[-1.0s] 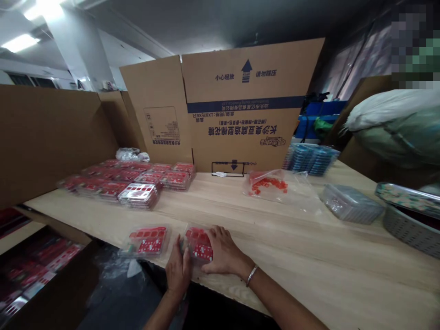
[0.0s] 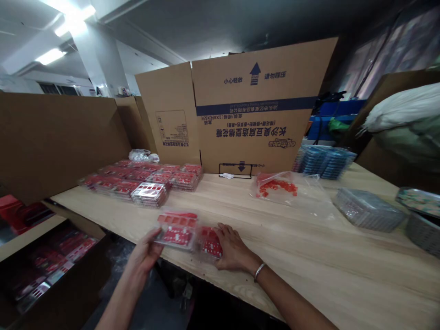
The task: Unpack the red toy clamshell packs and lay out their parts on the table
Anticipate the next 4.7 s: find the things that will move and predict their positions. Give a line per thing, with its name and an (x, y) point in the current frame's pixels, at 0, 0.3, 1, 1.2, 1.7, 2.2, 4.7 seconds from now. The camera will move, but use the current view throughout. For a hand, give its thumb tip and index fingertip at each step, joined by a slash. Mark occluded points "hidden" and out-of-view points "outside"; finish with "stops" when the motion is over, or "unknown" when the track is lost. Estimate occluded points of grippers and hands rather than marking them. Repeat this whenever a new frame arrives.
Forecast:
small stack of red toy clamshell packs: (207, 256) (208, 256) (221, 258) (228, 259) (230, 244) (236, 226) hidden
small stack of red toy clamshell packs: (177, 230) (207, 233) (223, 236) (231, 236) (235, 229) (241, 215) (216, 171)
left hand: (164, 232)/(164, 226) (193, 231)/(191, 232) (202, 231)/(207, 225) (211, 231)/(215, 226) (174, 240)/(171, 232) (166, 237)/(166, 239) (117, 206)/(105, 217)
right hand: (219, 269)/(212, 230) (219, 263)/(224, 222) (231, 241)/(232, 227) (234, 258)/(231, 236) (243, 251)/(237, 232) (246, 229)/(243, 215) (179, 174)/(184, 170)

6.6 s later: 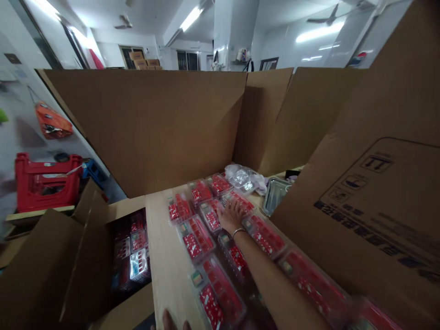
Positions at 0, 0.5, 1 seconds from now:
right hand: (219, 208)/(229, 200) (204, 189)/(214, 184) (176, 223)/(179, 210)

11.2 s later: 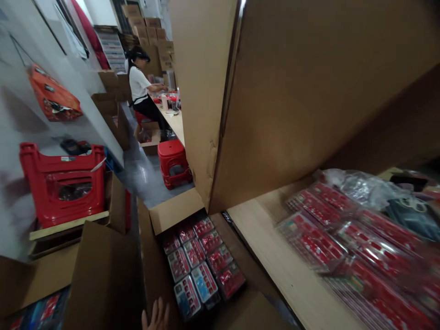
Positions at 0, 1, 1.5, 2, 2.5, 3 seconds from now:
open carton of toy packs: hidden outside (181, 262) stops
large plain cardboard box: (289, 101) (289, 101) (289, 101) (278, 123) (243, 125) (251, 103)

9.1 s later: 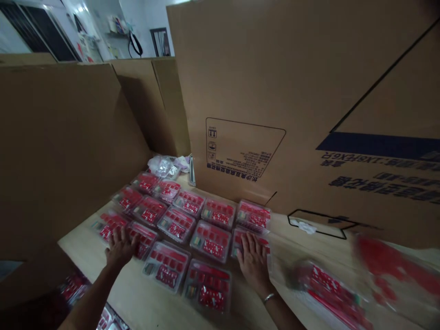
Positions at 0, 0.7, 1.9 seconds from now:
right hand: (240, 250)/(242, 237) (239, 250)/(240, 236) (180, 228)/(182, 213)

